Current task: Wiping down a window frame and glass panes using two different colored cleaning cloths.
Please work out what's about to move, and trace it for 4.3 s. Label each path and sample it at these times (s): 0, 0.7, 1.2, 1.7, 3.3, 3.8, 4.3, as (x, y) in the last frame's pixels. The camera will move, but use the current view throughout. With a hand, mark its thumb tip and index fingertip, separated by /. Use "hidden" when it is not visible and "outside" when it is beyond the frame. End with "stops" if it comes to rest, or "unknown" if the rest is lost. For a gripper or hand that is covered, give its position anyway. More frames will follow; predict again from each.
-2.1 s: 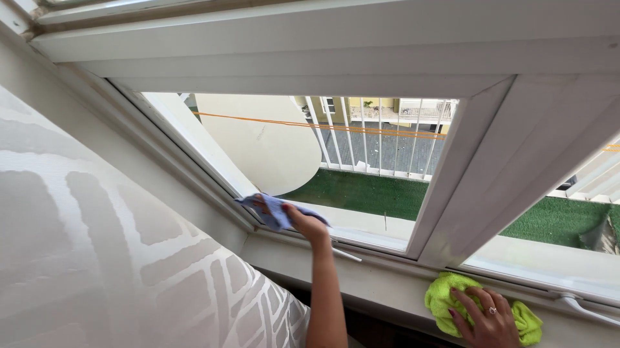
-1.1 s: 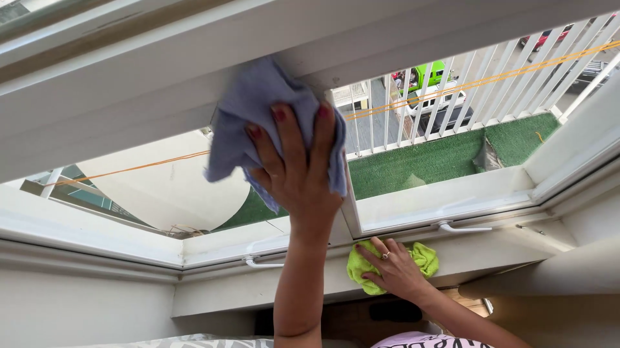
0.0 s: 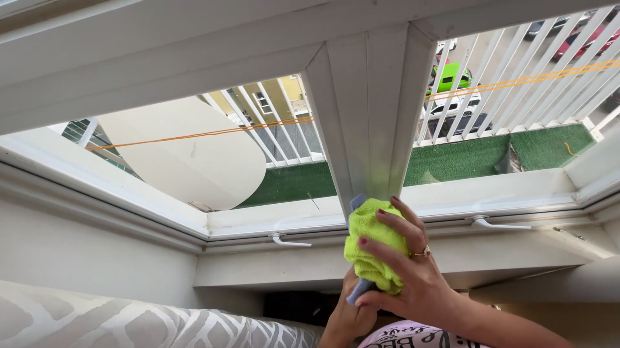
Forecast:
blue cleaning cloth: (359, 288) (300, 275) (293, 276) (332, 104) (340, 104) (347, 250) (296, 251)
lime green cleaning cloth: (376, 245) (378, 204) (373, 167) (401, 257) (455, 273) (399, 173) (386, 231)
left hand: (378, 284)/(382, 291) (293, 300)/(293, 265) (293, 309)/(286, 274) (406, 142)/(403, 122) (407, 140)/(397, 102) (369, 242)/(375, 223) (317, 266)/(301, 245)
right hand: (363, 295)/(363, 245) (365, 201)/(355, 194) (345, 168)/(344, 162) (384, 260)/(377, 245) (441, 272)/(441, 255) (375, 196)/(407, 155) (377, 220)/(376, 204)

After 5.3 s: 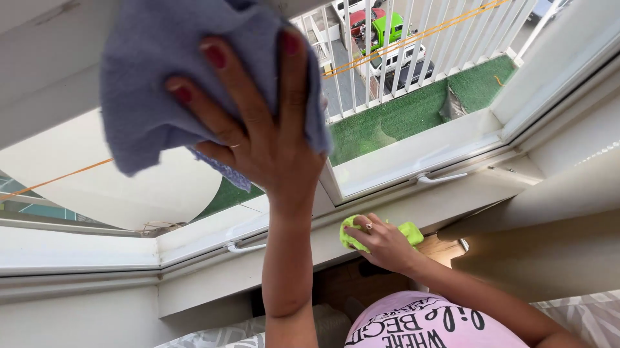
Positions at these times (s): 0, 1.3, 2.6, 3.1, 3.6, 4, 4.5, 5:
blue cleaning cloth: (208, 82) (246, 127) (308, 203) (340, 199) (441, 191) outside (522, 112) outside
lime green cleaning cloth: (373, 234) (421, 215) outside (533, 153) (589, 84) (524, 161) (591, 196) (581, 207)
left hand: (338, 119)/(289, 51) (337, 136)/(308, 104) (333, 192)/(299, 192) (372, 203)/(332, 196) (492, 208)/(467, 182) outside (530, 132)/(559, 106) (606, 38)/outside
right hand: (353, 242)/(348, 227) (414, 228)/(404, 218) outside (518, 154)/(513, 129) (565, 89)/(577, 71) (514, 171)/(518, 154) (586, 189)/(589, 168) (574, 200)/(572, 178)

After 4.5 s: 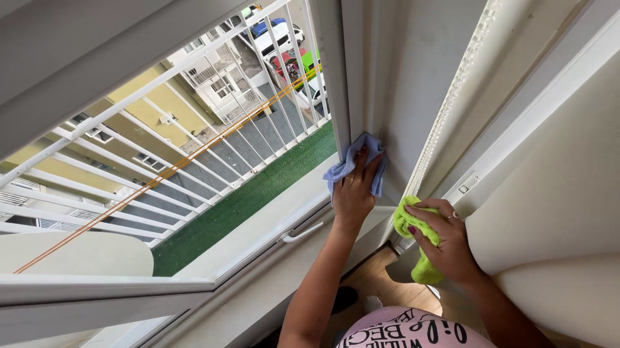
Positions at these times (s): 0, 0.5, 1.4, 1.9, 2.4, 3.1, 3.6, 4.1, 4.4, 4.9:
blue cleaning cloth: (356, 164) (359, 85) (231, 63) (262, 35) outside outside outside outside outside outside
lime green cleaning cloth: (417, 232) (414, 244) (394, 239) (379, 236) (398, 221) (334, 237) (268, 264) outside outside outside
left hand: (370, 179)/(379, 155) (364, 112)/(389, 69) (288, 93)/(275, 50) (278, 64)/(292, 12) (15, 221)/outside outside outside outside outside outside
right hand: (413, 226)/(408, 208) (408, 238)/(400, 219) (386, 233)/(377, 215) (377, 235)/(366, 220) (394, 215)/(391, 207) (349, 236)/(331, 208) (278, 275)/(268, 238) outside outside outside

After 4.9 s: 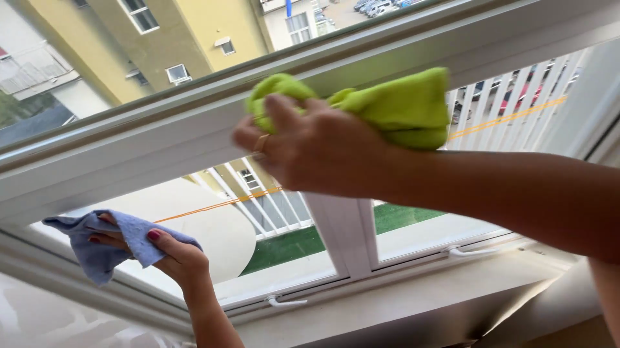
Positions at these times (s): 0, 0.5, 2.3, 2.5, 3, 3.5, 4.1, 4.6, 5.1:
blue cleaning cloth: (114, 240) (277, 166) (143, 183) (31, 239) (90, 262) (93, 280) (129, 206) (328, 183) (311, 151)
lime green cleaning cloth: (358, 108) outside (456, 133) (328, 92) (129, 175) (81, 188) (399, 194) (456, 241) (482, 269)
left hand: (156, 230)/(107, 219) (326, 159)/(279, 131) (190, 184)/(168, 154) (55, 238)/(16, 219) (106, 271)/(82, 250) (125, 277)/(103, 255) (175, 195)/(116, 184) (358, 192)/(356, 168) (349, 158)/(338, 128)
right hand: (282, 124)/(265, 130) outside (444, 158)/(446, 131) (304, 89)/(308, 108) (28, 195)/(35, 199) outside (392, 210)/(386, 182) (447, 256)/(452, 236) (473, 280)/(473, 261)

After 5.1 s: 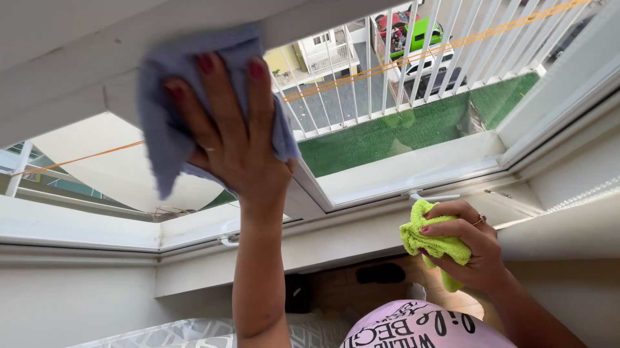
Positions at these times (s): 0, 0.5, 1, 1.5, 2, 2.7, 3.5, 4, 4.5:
blue cleaning cloth: (213, 106) (306, 207) (322, 166) (295, 113) (396, 184) (447, 164) (481, 150) (601, 27) (244, 112)
lime green cleaning cloth: (434, 240) (450, 250) (446, 254) (461, 255) (503, 255) (558, 239) (560, 251) (520, 243) (502, 235)
left hand: (273, 114)/(255, 65) (322, 209)/(336, 190) (347, 172)/(361, 150) (349, 122)/(336, 93) (396, 194)/(423, 185) (441, 165)/(487, 162) (477, 152)/(524, 138) (552, 40)/outside (303, 118)/(255, 89)
right hand: (423, 249)/(426, 232) (439, 253)/(442, 236) (435, 257)/(435, 239) (449, 257)/(454, 241) (492, 256)/(498, 239) (543, 238)/(553, 221) (543, 249)/(552, 231) (507, 244)/(512, 227) (492, 235)/(492, 218)

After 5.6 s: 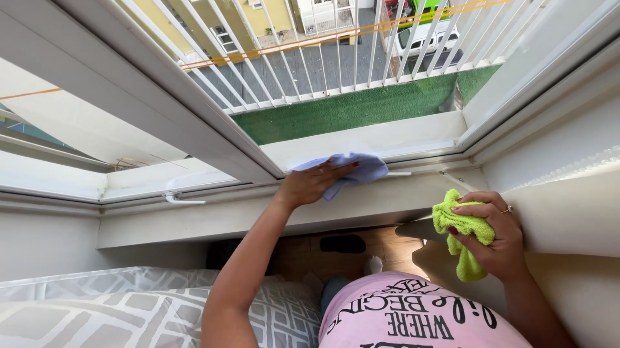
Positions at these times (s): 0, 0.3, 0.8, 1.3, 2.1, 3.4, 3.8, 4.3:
blue cleaning cloth: (347, 170) (286, 188) (162, 310) (177, 307) (244, 270) (343, 231) stops
lime green cleaning cloth: (463, 228) (422, 220) (325, 213) (192, 225) (287, 213) (371, 207) (422, 195) (443, 194)
gray and white patterned curtain: (136, 311) (136, 311) outside outside (78, 315) (206, 302) stops
left hand: (319, 175)/(351, 169) (274, 209)/(292, 190) (160, 327)/(153, 306) (173, 329)/(165, 307) (243, 293)/(241, 269) (339, 229)/(332, 232) stops
right hand: (451, 228)/(456, 211) (416, 225)/(420, 210) (302, 214)/(300, 205) (153, 240)/(158, 224) (266, 225)/(257, 214) (367, 211)/(367, 204) (410, 197)/(414, 187) (435, 200)/(437, 189)

